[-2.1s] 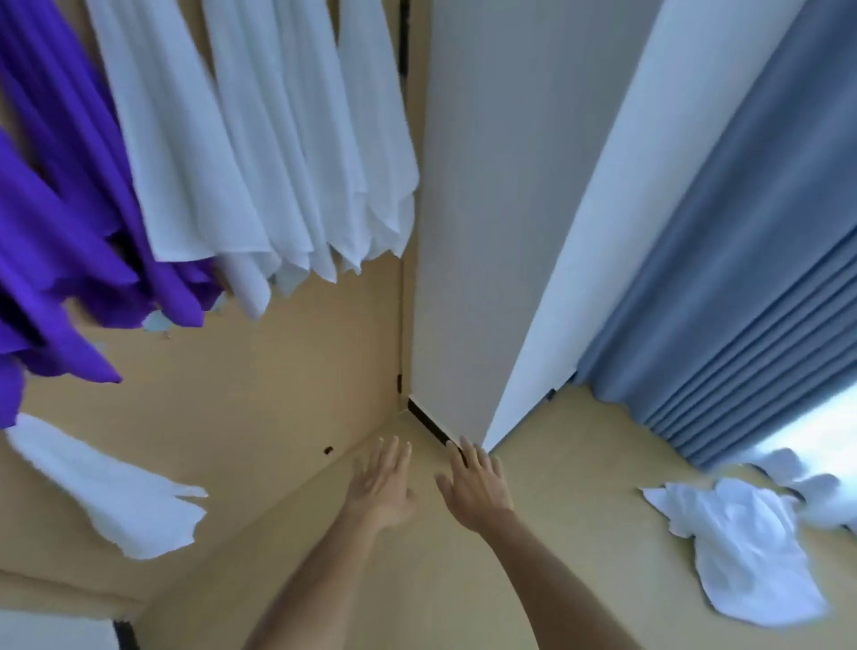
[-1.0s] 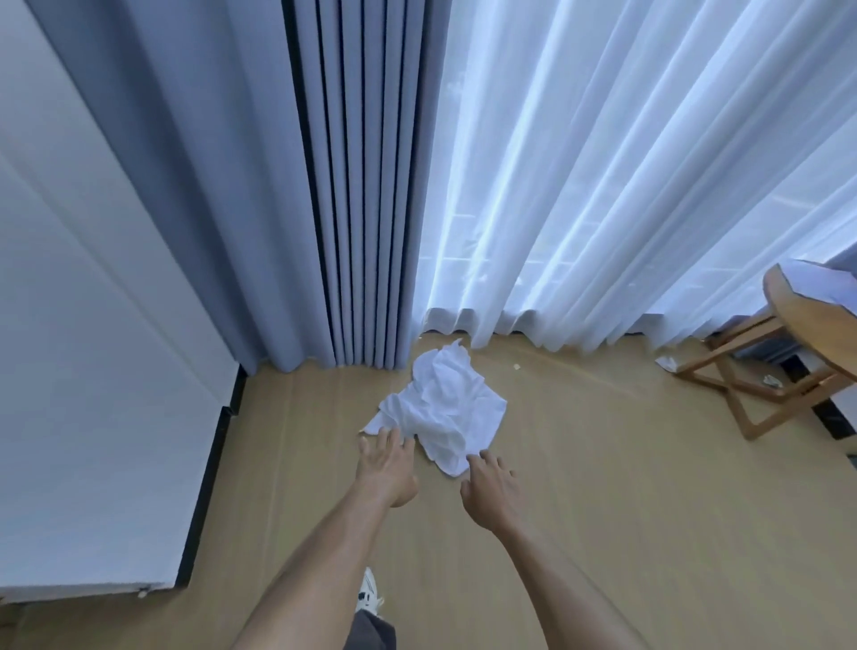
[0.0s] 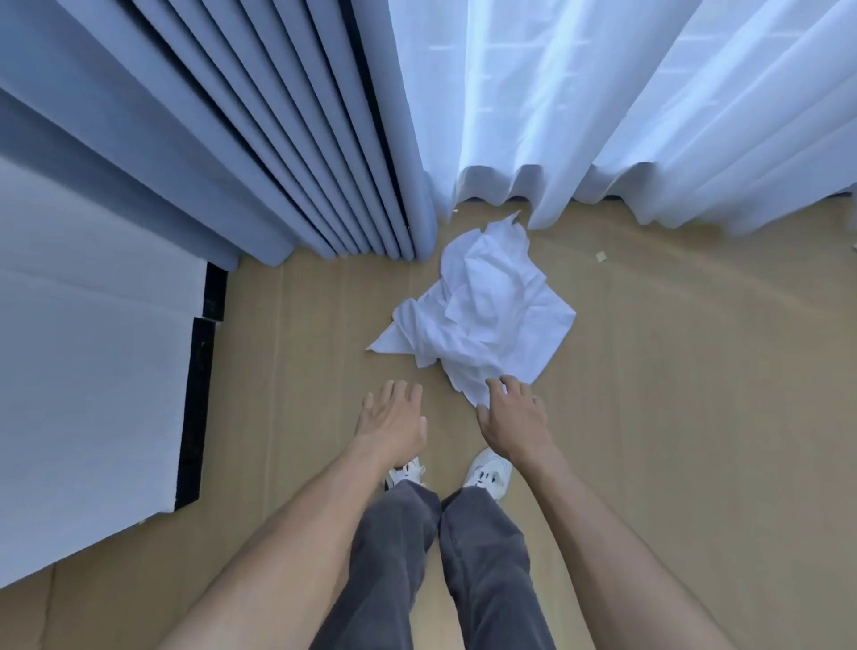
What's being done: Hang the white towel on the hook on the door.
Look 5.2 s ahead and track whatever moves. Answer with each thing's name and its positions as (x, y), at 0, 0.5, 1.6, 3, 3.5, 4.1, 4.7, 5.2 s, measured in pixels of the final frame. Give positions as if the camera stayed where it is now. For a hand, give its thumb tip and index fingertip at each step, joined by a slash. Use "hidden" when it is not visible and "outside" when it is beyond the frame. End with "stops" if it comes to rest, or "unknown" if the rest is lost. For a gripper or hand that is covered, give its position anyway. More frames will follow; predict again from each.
white towel: (426, 334) (426, 334) (402, 343) outside hidden hidden hidden hidden
left hand: (419, 411)/(414, 385) (440, 370)/(439, 347) (341, 249)/(339, 240) unknown
right hand: (486, 400)/(491, 385) (481, 365)/(480, 349) (370, 252)/(370, 250) unknown

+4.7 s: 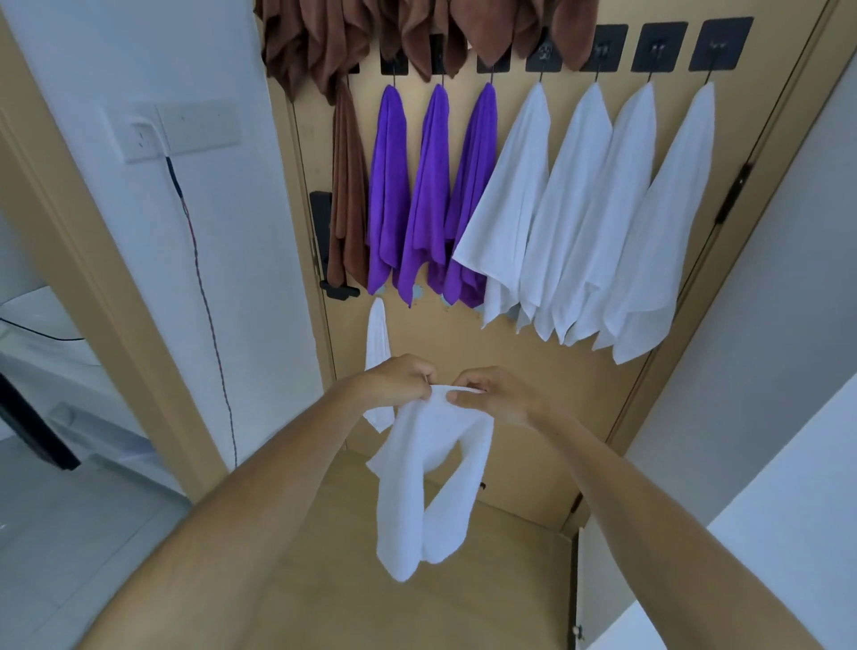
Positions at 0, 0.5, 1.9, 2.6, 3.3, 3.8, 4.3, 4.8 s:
white towel: (426, 469) (447, 459) (377, 378) (387, 364) (402, 362) (403, 369) (410, 361) (410, 361)
left hand: (424, 393)/(431, 398) (431, 360)/(437, 368) (374, 324)/(375, 320) (393, 317)/(397, 317) (405, 309)/(412, 303) (407, 344)/(409, 323) (370, 387)/(381, 379) (387, 380)/(400, 373)
right hand: (448, 394)/(456, 404) (452, 363)/(450, 366) (399, 334)/(398, 332) (415, 323)/(410, 320) (417, 318)/(422, 315) (407, 343)/(419, 325) (399, 395)/(409, 393) (412, 406)/(429, 400)

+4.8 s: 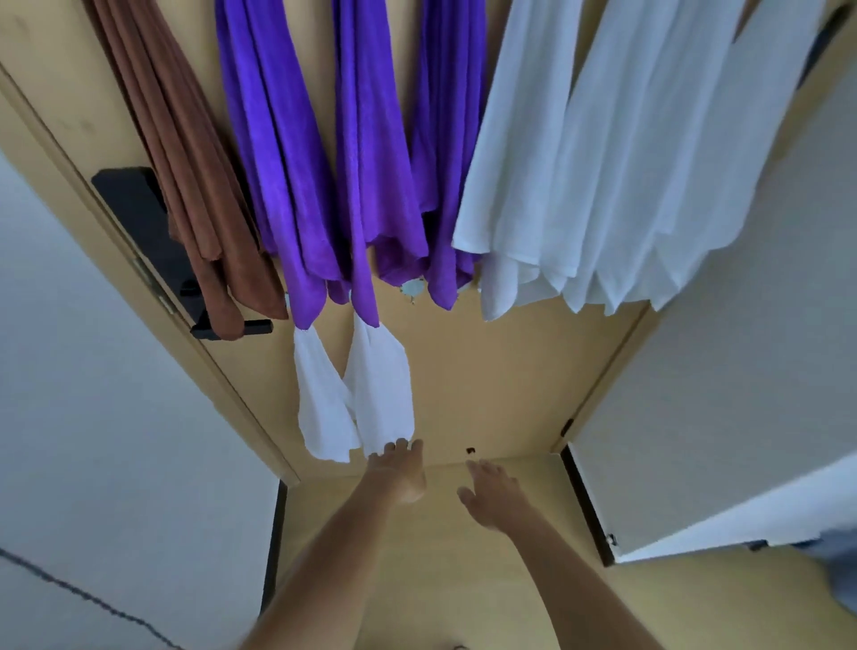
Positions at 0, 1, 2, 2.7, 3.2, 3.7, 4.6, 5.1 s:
left hand: (412, 466)/(415, 436) outside outside outside outside outside outside outside
right hand: (461, 482)/(469, 455) outside unknown

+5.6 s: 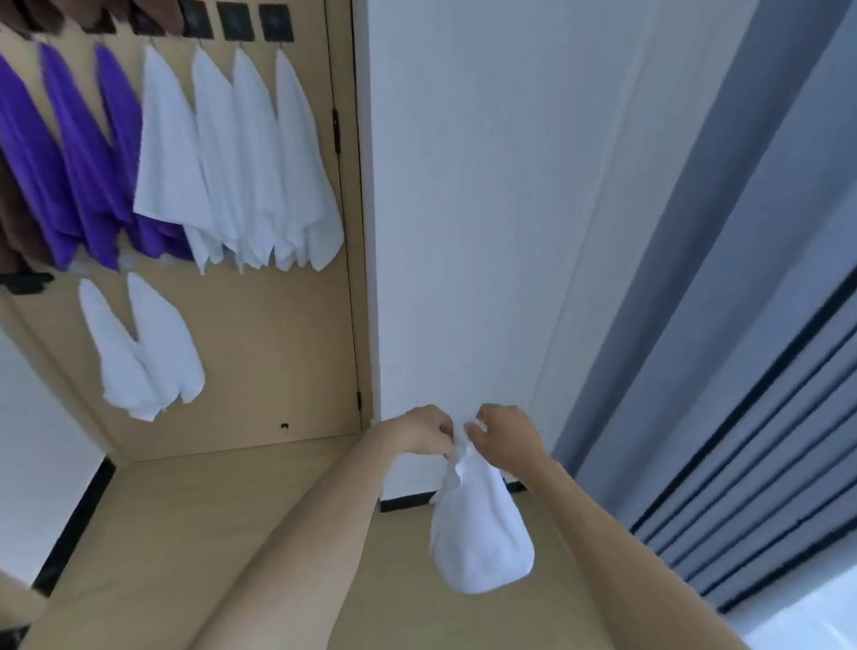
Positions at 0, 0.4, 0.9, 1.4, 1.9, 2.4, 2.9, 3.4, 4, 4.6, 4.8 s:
white towel: (478, 523) (344, 521) (281, 512) (265, 509) (279, 482) (269, 504) (266, 491) (179, 504) (139, 420) (178, 368) (178, 366)
left hand: (452, 454)/(449, 449) (334, 424)/(340, 426) (252, 402)/(258, 408) (220, 395)/(220, 409) (184, 388)/(207, 395) (223, 397)/(226, 405) (194, 418)/(169, 412) (111, 394)/(112, 401) (76, 330)/(87, 338) (122, 284)/(125, 292) (133, 286)/(134, 292)
right hand: (471, 418)/(486, 431) (355, 423)/(374, 435) (270, 436)/(267, 429) (261, 423)/(279, 414) (266, 390)/(287, 391) (260, 381)/(261, 391) (229, 399)/(244, 410) (144, 388)/(150, 397) (116, 322)/(118, 332) (150, 287)/(148, 285) (160, 289)/(158, 290)

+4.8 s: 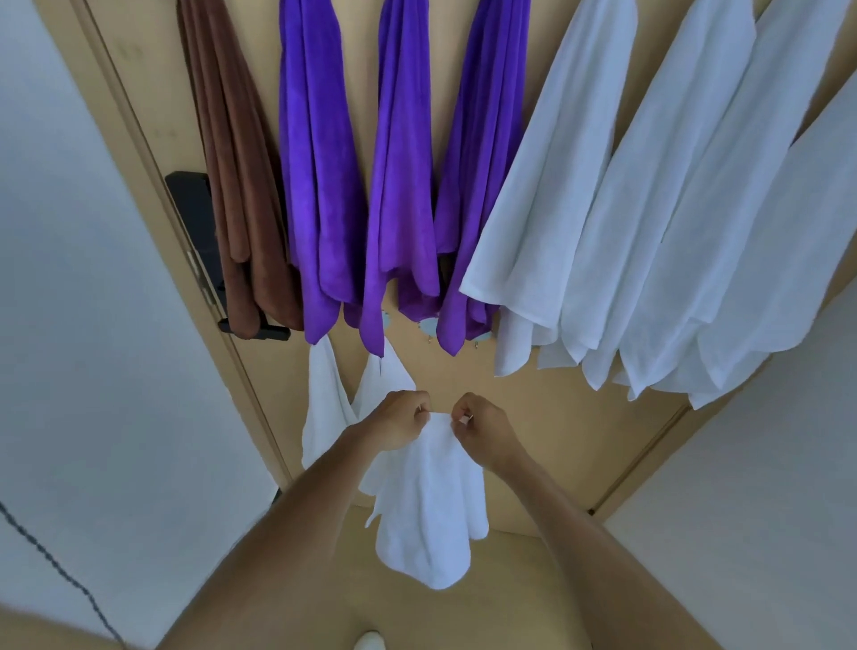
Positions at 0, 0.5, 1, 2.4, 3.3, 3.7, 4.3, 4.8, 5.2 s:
white towel: (431, 503) (411, 426) (423, 432) stops
left hand: (423, 408)/(422, 418) (414, 346)/(414, 346) (431, 351)/(427, 352) (402, 488)/(399, 460) (478, 643)/(484, 601) outside unknown
right hand: (464, 423)/(460, 424) (446, 360)/(441, 352) (436, 364)/(435, 346) (437, 501)/(448, 490) outside outside unknown

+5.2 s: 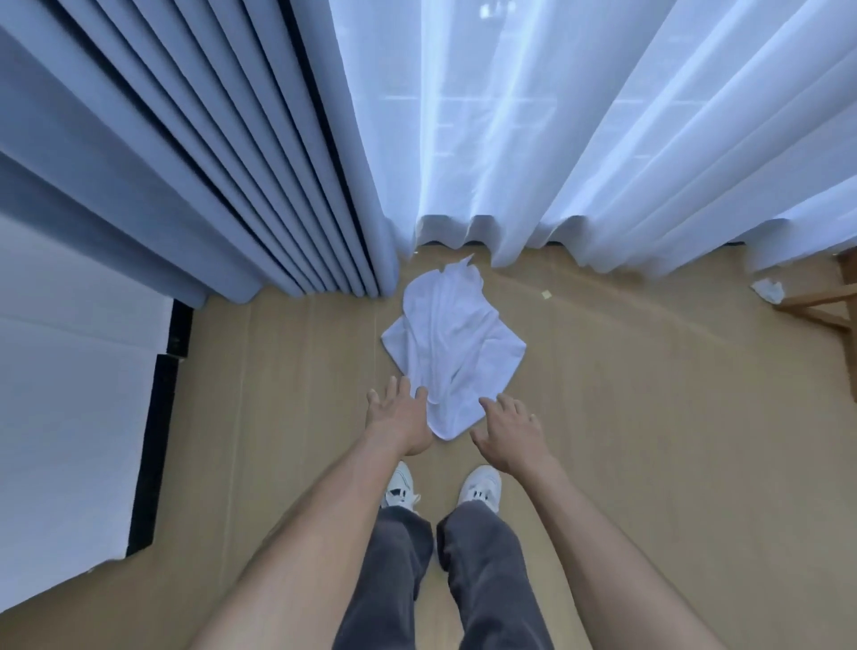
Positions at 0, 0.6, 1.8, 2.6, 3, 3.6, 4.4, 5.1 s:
white towel: (449, 335) (449, 335) (427, 358) (83, 584) outside hidden hidden hidden
left hand: (419, 420)/(419, 383) (416, 423)/(419, 408) (411, 230)/(408, 242) unknown
right hand: (474, 424)/(483, 395) (448, 406)/(443, 393) (459, 219)/(457, 223) unknown

